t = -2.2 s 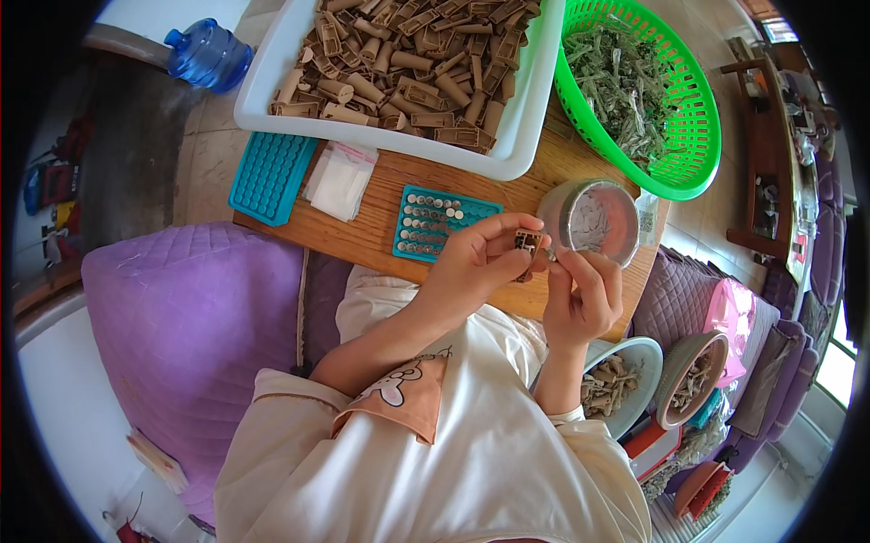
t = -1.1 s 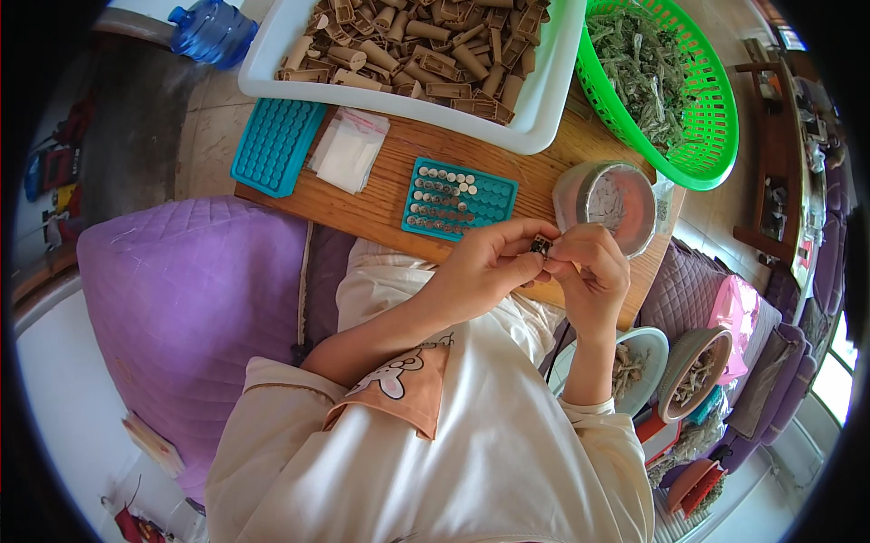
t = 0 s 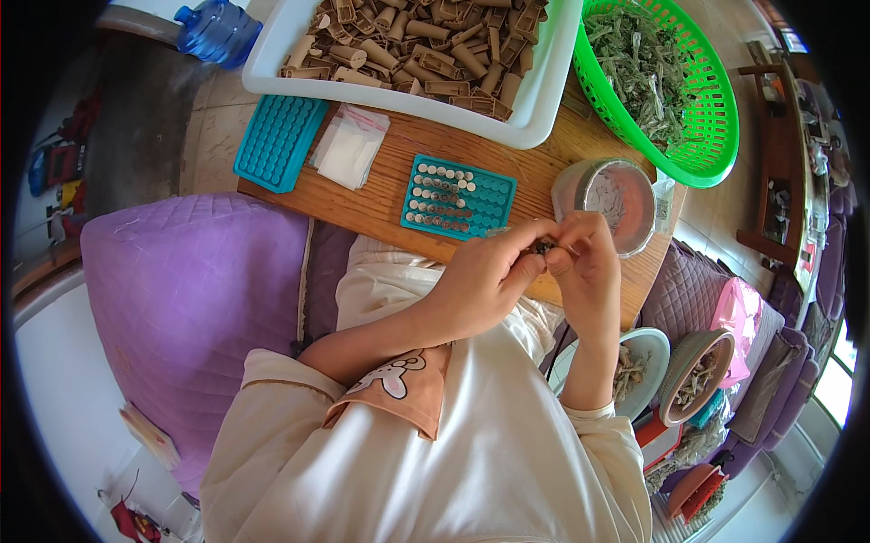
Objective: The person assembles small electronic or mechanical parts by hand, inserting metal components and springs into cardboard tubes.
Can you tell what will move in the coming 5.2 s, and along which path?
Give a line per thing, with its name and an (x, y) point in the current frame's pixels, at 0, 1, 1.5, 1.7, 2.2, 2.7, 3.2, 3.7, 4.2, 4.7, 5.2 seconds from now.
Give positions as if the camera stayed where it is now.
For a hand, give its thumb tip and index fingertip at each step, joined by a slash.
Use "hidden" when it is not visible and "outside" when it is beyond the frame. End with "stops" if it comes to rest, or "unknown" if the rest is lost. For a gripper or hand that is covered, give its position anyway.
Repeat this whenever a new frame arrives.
brown half-tube casing with LED module: (542, 248) (275, 4) (313, 126) (329, 124) (372, 159) (378, 166) (392, 208) (343, 173) (367, 197) (378, 197) (370, 208)
brown half-tube cover: hidden hidden (474, 70) (529, 129) (487, 171) (432, 171) (388, 224) (342, 182) (373, 204) (383, 198) (374, 208)
thin clear plastic pull tab: hidden hidden hidden hidden hidden hidden hidden hidden hidden (620, 194) (536, 191)
left hand: (536, 261)/(547, 233) outside (320, 101)/(350, 89) (337, 99)/(361, 89) (358, 136)/(395, 113) (368, 197)/(396, 138) (383, 252)/(387, 189) (357, 218)/(375, 171) (388, 224)/(388, 199) (374, 210)/(400, 190) (363, 184)/(393, 174)
right hand: (541, 254)/(558, 231) (448, 90)/(450, 76) (483, 71)/(481, 51) (530, 140)/(538, 126) (468, 208)/(495, 177) (385, 229)/(420, 190) (324, 234)/(334, 217) (451, 247)/(455, 206) (594, 198)/(600, 196) (621, 209)/(622, 186) (551, 198)/(545, 187)

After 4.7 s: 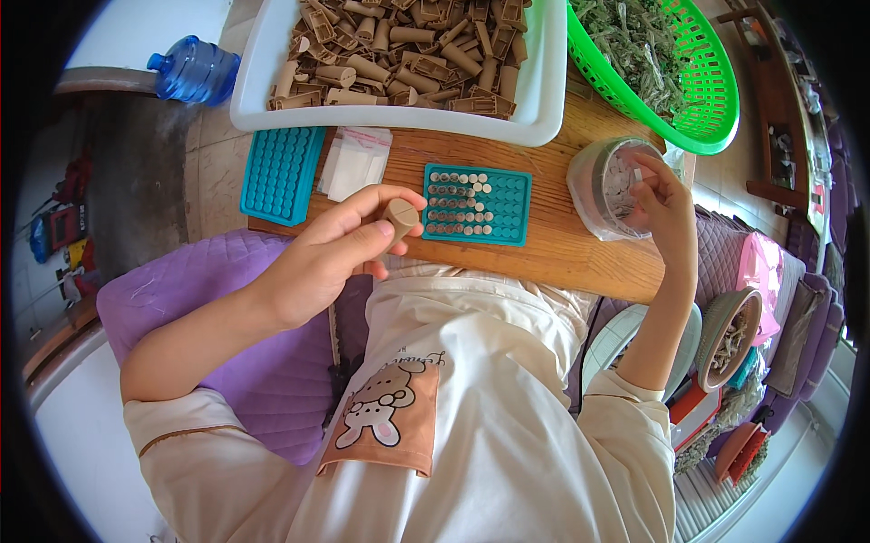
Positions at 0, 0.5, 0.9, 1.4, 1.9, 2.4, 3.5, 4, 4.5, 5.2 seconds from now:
brown half-tube casing with LED module: (398, 217) (391, 230) (390, 229) (391, 232) (389, 234) (392, 238) (390, 264) (382, 285) (592, 282) hidden
brown half-tube cover: (404, 217) (395, 229) (394, 229) (394, 232) (392, 234) (394, 239) (395, 267) (386, 289) (594, 285) hidden
thin clear plastic pull tab: (633, 170) (556, 184) (410, 214) (412, 211) (408, 212) (412, 216) hidden hidden hidden hidden
left hand: (397, 232)/(419, 206) (381, 207)/(408, 189) (374, 199)/(411, 203) (381, 203)/(417, 211) (381, 202)/(413, 215) (382, 207)/(409, 225) (400, 303)/(342, 248) (388, 296)/(323, 278) (402, 327)/(362, 284) (358, 297)/(343, 272)
right hand: (637, 185)/(634, 161) (572, 189)/(565, 180) (430, 216)/(423, 194) (431, 210)/(428, 196) (423, 211)/(423, 196) (418, 222)/(418, 208) (397, 263)/(391, 226) (389, 294)/(387, 266) (590, 312)/(579, 274) (437, 59)/(431, 33)

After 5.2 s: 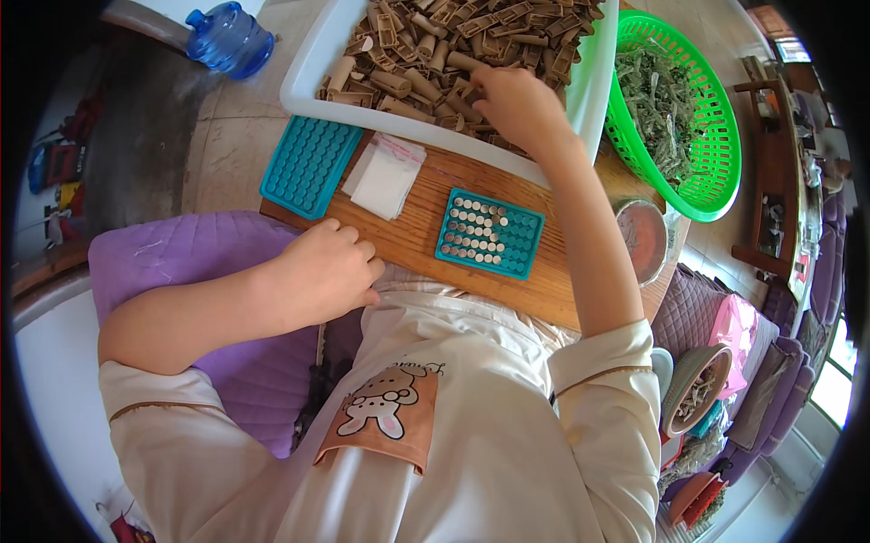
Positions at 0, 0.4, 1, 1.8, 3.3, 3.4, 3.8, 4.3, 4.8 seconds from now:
brown half-tube casing: (469, 92) (421, 177) (424, 222) (421, 243) (359, 188) (358, 187) (378, 191) (407, 199) (411, 211)
small LED module with wires: hidden hidden hidden hidden (414, 193) (415, 192) (426, 200) (435, 214) (433, 224)
left hand: (367, 301)/(357, 275) (390, 177)/(385, 122) (420, 245)/(440, 206) (418, 263)/(437, 231) (403, 190)/(407, 187) (402, 188)/(408, 186) (393, 190)/(404, 186) (418, 224)/(434, 170) (425, 254)/(431, 185)
right hand: (481, 93)/(481, 67) (439, 170)/(458, 131) (682, 189)/(681, 171) (766, 137)/(767, 135) (413, 231)/(435, 197) (409, 227)/(429, 196) (424, 217)/(440, 203) (440, 231)/(455, 216) (434, 243)/(448, 231)

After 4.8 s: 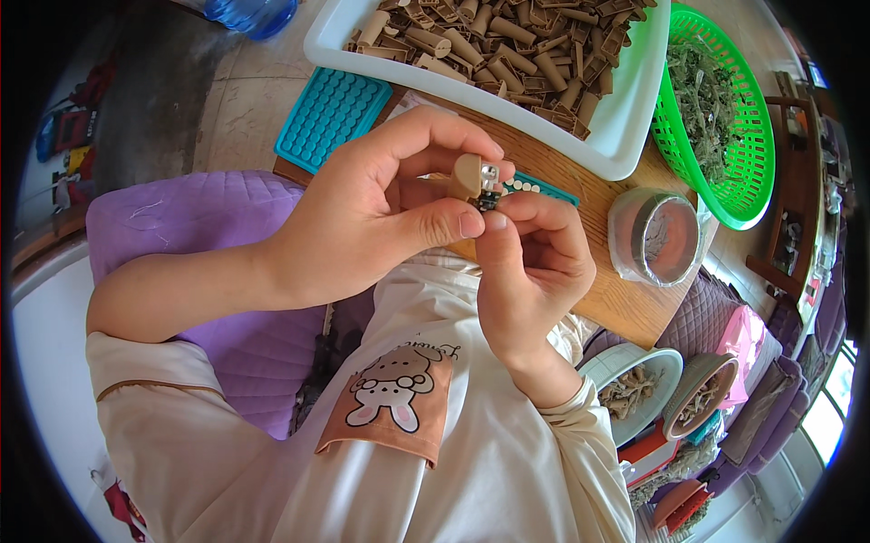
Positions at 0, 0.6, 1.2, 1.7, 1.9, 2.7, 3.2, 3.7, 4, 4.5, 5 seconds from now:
brown half-tube casing: (468, 175) (465, 170) (488, 191) (479, 185) (473, 159) (447, 138) (464, 158) (457, 195) (469, 239) (471, 225) (462, 224)
small LED module with wires: (488, 194) (498, 225) (502, 217) (489, 204) (472, 170) (448, 132) (456, 163) (463, 173) (480, 226) (472, 222) (460, 220)
left hand: (484, 229)/(492, 149) (474, 225)/(487, 135) (489, 247)/(511, 169) (486, 244)/(507, 163) (474, 184)/(498, 144) (428, 93)/(465, 100) (458, 173)/(468, 141) (466, 190)/(485, 163) (480, 250)/(502, 205) (470, 248)/(492, 213) (451, 236)/(481, 223)
right hand: (487, 217)/(504, 205) (499, 247)/(518, 234) (509, 231)/(518, 222) (480, 223)/(499, 210) (449, 217)/(465, 208) (455, 183)/(514, 124) (435, 179)/(468, 141) (533, 224)/(548, 209) (542, 233)/(551, 221) (479, 238)/(503, 234) (549, 207)/(559, 194)

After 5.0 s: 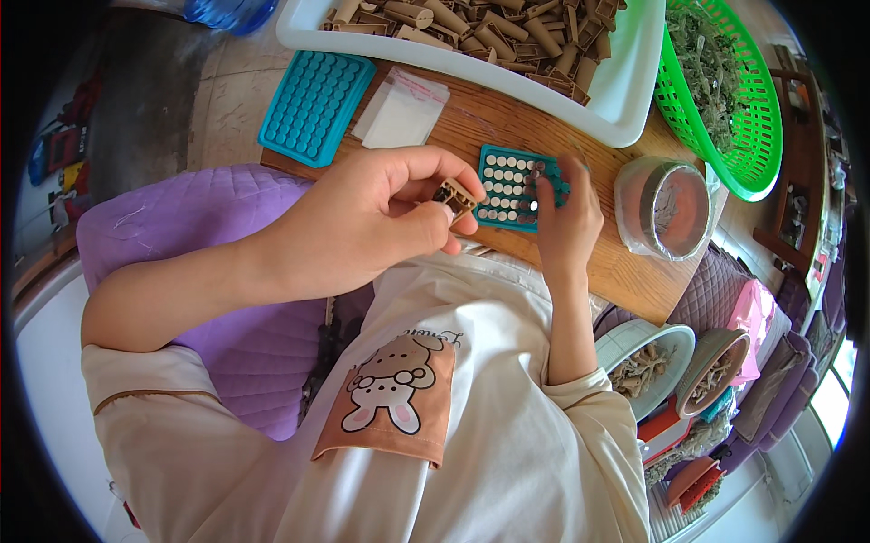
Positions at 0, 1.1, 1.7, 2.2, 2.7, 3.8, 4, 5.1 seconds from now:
brown half-tube casing: (453, 202) (429, 221) (435, 225) (447, 235) (448, 225) (450, 208) (449, 208) (452, 228)
small LED module with wires: (450, 198) (440, 201) (448, 206) (460, 211) (448, 230) hidden hidden hidden
left hand: (441, 217)/(474, 200) (439, 199)/(464, 200) (448, 211)/(470, 206) (460, 230)/(481, 210) (435, 244)/(453, 222) (466, 223)/(471, 217) (470, 227)/(473, 223) (469, 250)/(474, 243)
right hand: (551, 180)/(560, 165) (516, 195)/(516, 175) (548, 166)/(547, 155) (478, 228)/(494, 224) (468, 234)/(478, 213) unknown

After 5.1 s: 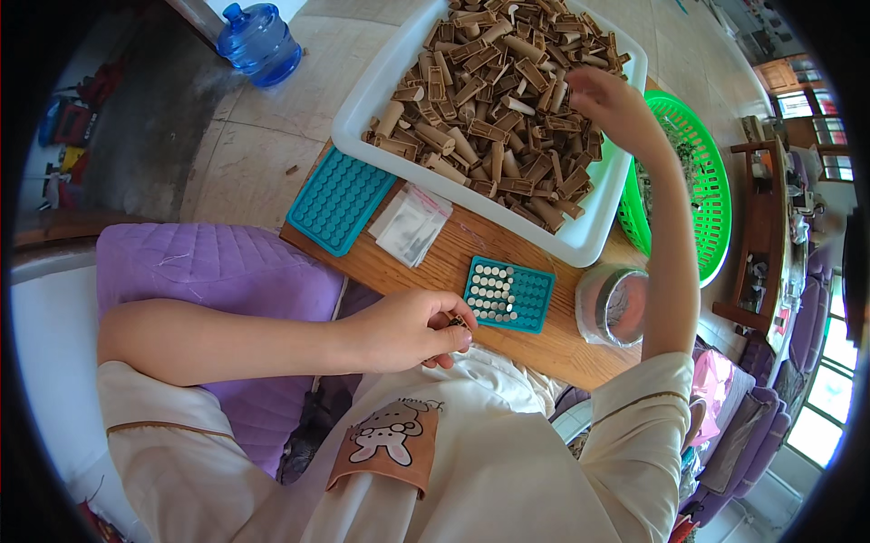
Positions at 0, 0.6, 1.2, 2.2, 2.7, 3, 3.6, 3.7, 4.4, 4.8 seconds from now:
brown half-tube casing: (455, 324) (460, 309) (504, 261) (509, 295) (491, 297) (479, 301) (472, 296) (470, 297) (454, 303) (451, 304)
brown half-tube cover: hidden (578, 146) (509, 264) (514, 299) (493, 298) (480, 302) (473, 297) (471, 299) (456, 304) (453, 305)
thin clear plastic pull tab: hidden hidden hidden hidden hidden hidden (628, 293) (598, 291) (477, 292) (467, 292)
left hand: (468, 342)/(469, 336) (463, 297)/(482, 292) (507, 286)/(511, 236) (527, 333)/(525, 293) (505, 292)/(508, 270) (491, 277)/(493, 277) (476, 267)/(486, 277) (472, 267)/(483, 280) (463, 278)/(470, 286) (460, 281)/(465, 292)
right hand: (572, 105)/(563, 81) (573, 173)/(572, 137) (488, 294)/(507, 264) (454, 311)/(453, 305) (630, 302)/(636, 289) (609, 284)/(613, 280) (631, 294)/(629, 287) (605, 293)/(604, 287) (485, 295)/(494, 294) (475, 293)/(480, 294)

